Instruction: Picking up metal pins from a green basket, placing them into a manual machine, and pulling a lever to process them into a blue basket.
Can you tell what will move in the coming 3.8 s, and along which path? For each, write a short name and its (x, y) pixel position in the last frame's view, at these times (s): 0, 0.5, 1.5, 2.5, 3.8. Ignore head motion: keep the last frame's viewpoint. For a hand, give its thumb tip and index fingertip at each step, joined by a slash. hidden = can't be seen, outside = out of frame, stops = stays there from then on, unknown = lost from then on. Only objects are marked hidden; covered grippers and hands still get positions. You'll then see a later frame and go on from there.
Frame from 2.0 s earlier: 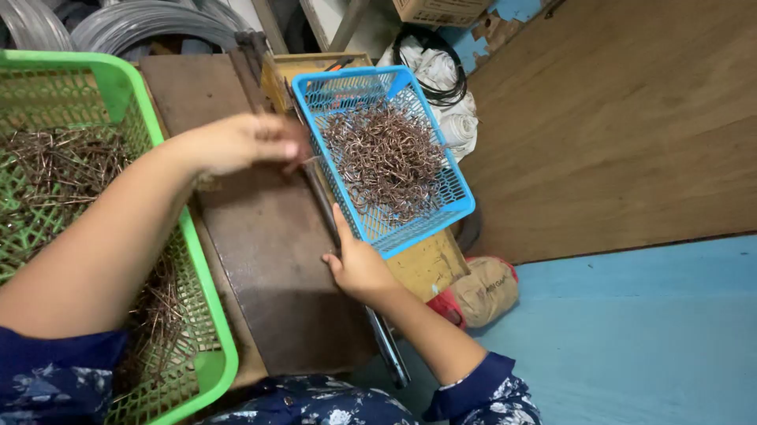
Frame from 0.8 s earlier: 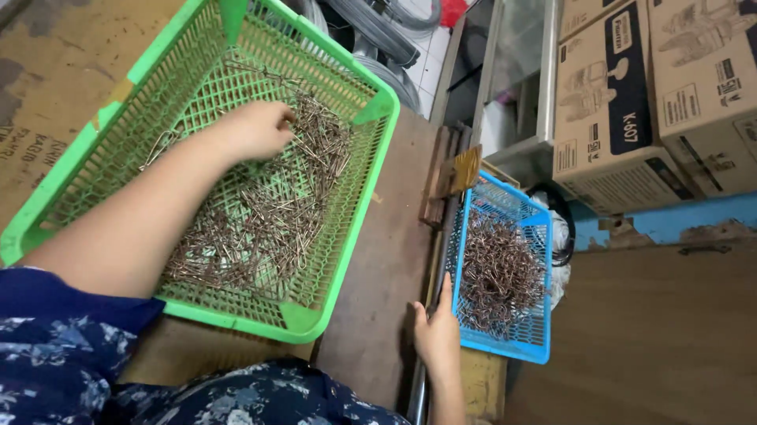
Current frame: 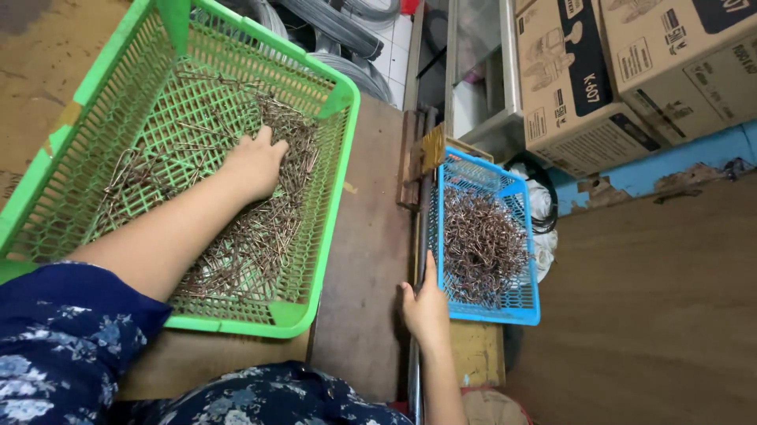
long steel press lever: (421, 264) (423, 263) (422, 265) (430, 268) (455, 254)
copper-colored wire pin: hidden (274, 133) (276, 159) (347, 169) (408, 171)
left hand: (278, 168)/(277, 158) (274, 127)/(270, 128) (272, 165)/(274, 137) (334, 175)/(334, 170) (403, 176)/(406, 170)
right hand: (403, 287)/(429, 250) (404, 285)/(430, 250) (404, 286)/(429, 252) (418, 292)/(441, 252) (438, 285)/(459, 242)

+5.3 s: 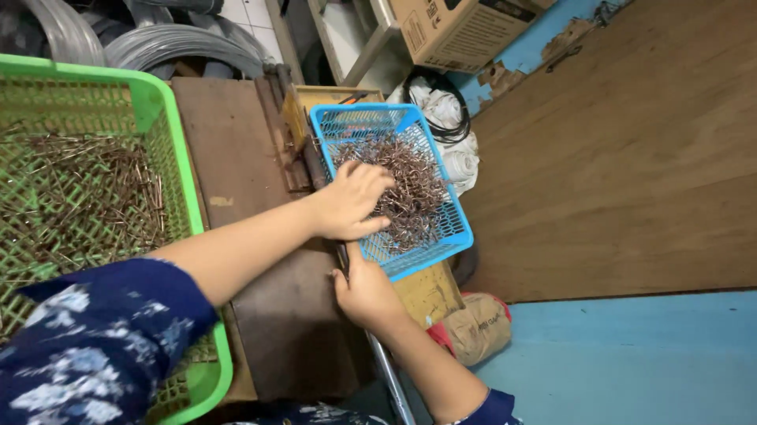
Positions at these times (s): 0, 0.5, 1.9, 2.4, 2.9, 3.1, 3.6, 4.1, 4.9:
long steel press lever: (342, 250) (349, 256) (339, 249) (341, 246) (341, 248) (340, 248) (342, 250) (338, 253) (381, 209)
copper-colored wire pin: hidden hidden hidden hidden (297, 142) (296, 142) (298, 143) (296, 146) (301, 220)
left hand: (388, 221)/(392, 186) (396, 232)/(388, 196) (313, 178)/(296, 140) (307, 165)/(302, 154) (289, 142)/(286, 141) (290, 144)/(287, 143) (288, 147)/(285, 146) (290, 147)/(287, 147) (299, 213)/(296, 210)
right hand: (333, 271)/(345, 237) (340, 286)/(355, 249) (338, 281)/(347, 247) (341, 277)/(350, 244) (338, 280)/(348, 247) (338, 279)/(348, 245) (338, 283)/(347, 235) (335, 285)/(345, 238) (385, 251)/(382, 194)

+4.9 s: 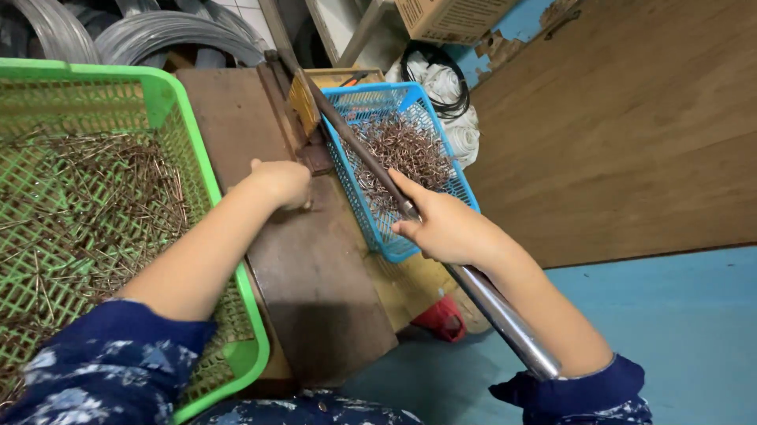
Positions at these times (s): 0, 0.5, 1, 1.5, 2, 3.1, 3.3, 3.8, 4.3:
long steel press lever: (390, 189) (352, 233) (353, 234) (361, 224) stops
copper-colored wire pin: hidden hidden hidden hidden hidden (142, 244) (131, 213) (134, 207) (126, 222)
left hand: (306, 199)/(303, 195) (294, 199)/(282, 194) (343, 186)/(337, 166) (302, 225)/(297, 203) (193, 238)/(130, 183) (148, 261)/(141, 266) (122, 224)/(121, 219) (134, 206)/(123, 189) (102, 198)/(118, 196)
right hand: (397, 229)/(390, 174) (353, 263)/(357, 217) (355, 263)/(358, 220) (359, 255)/(364, 210) (364, 255)/(367, 210) (367, 253)/(369, 209) (361, 254)/(365, 211) stops

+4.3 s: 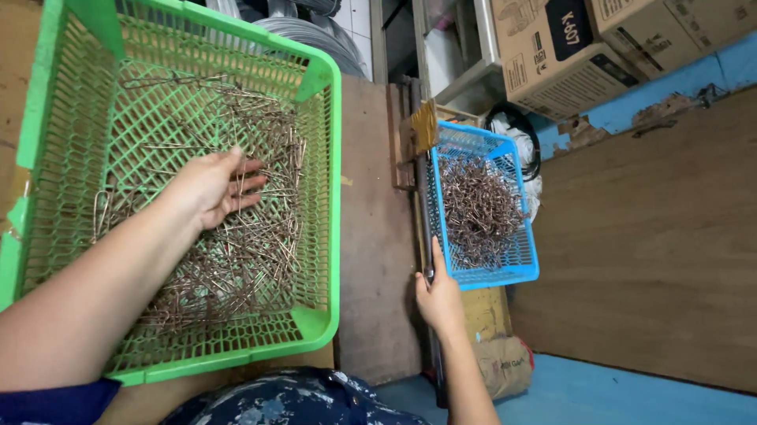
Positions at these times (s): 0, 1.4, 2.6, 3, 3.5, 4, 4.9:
long steel press lever: (427, 251) (466, 236) (437, 249) (434, 249) (436, 249) (438, 251) (424, 258)
copper-colored wire pin: (242, 177) (398, 151) (409, 148) (407, 149) (390, 148) (396, 153) (401, 155)
left hand: (238, 151)/(243, 154) (394, 149)/(393, 149) (399, 191)/(405, 169) (396, 156)/(403, 135) (385, 153)/(384, 146) (386, 150)/(385, 146) (466, 244)/(471, 212)
right hand: (417, 277)/(433, 238) (457, 274)/(467, 221) (429, 278)/(443, 234) (426, 278)/(441, 232) (428, 279)/(442, 233) (430, 280)/(443, 234) (409, 281)/(430, 253)

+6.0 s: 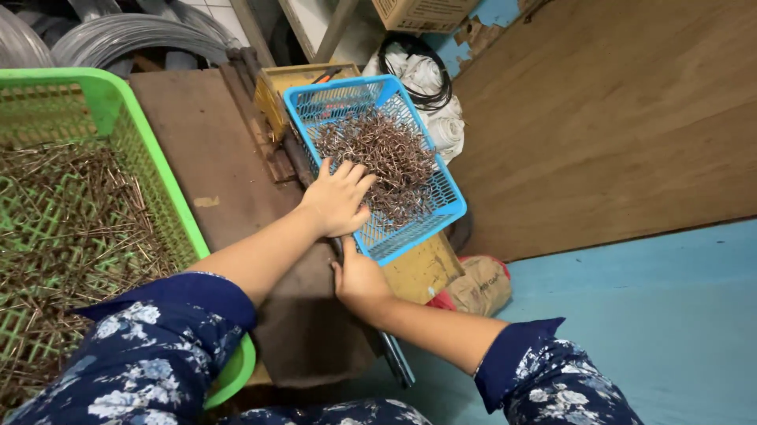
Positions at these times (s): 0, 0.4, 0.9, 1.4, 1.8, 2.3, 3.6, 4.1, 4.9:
long steel press lever: (334, 236) (339, 238) (332, 238) (344, 223) (363, 194) (336, 240) (348, 226) (347, 229) (343, 233)
copper-colored wire pin: (267, 145) (267, 145) (264, 137) (270, 146) (266, 196) (298, 151) hidden hidden hidden
copper-colored wire pin: hidden hidden hidden hidden hidden hidden hidden (115, 234) (99, 234)
left hand: (365, 211)/(372, 178) (370, 210)/(371, 174) (257, 134)/(249, 134) (256, 145)/(259, 146) (253, 188)/(242, 185) (293, 153)/(320, 141) (177, 313)/(143, 249) (115, 257)/(118, 239) (117, 243)/(108, 223)
right hand: (334, 265)/(343, 246) (337, 263)/(345, 238) (331, 271)/(336, 223) (347, 266)/(344, 206) (366, 236)/(363, 177) (337, 271)/(343, 223) (344, 254)/(347, 209) (343, 259)/(345, 212) (339, 262)/(342, 216)

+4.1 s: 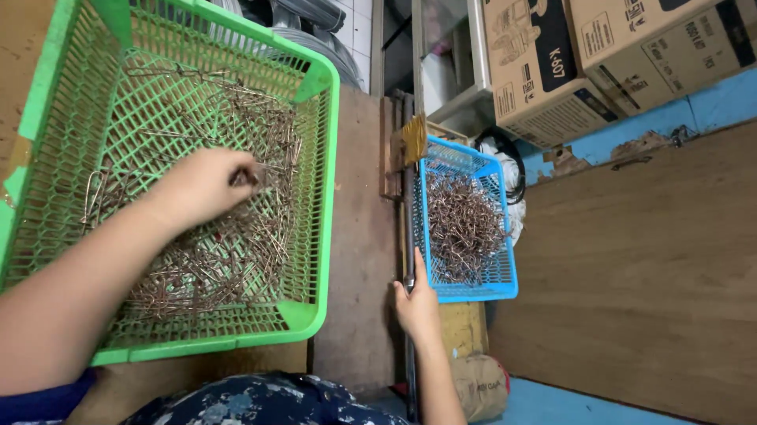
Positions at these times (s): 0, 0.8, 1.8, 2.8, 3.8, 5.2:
long steel press lever: (410, 262) (407, 263) (406, 265) (447, 256) (420, 266) (403, 265)
copper-colored wire pin: (258, 175) (246, 169) (274, 194) (379, 160) (390, 161) (390, 159)
left hand: (249, 191)/(255, 180) (256, 182)/(254, 165) (265, 212)/(261, 176) (362, 161)/(363, 157) (378, 162)/(377, 156) (456, 259)/(457, 229)
right hand: (395, 286)/(415, 247) (392, 287)/(412, 249) (392, 290)/(412, 252) (435, 286)/(448, 238) (408, 293)/(426, 252) (390, 284)/(408, 264)

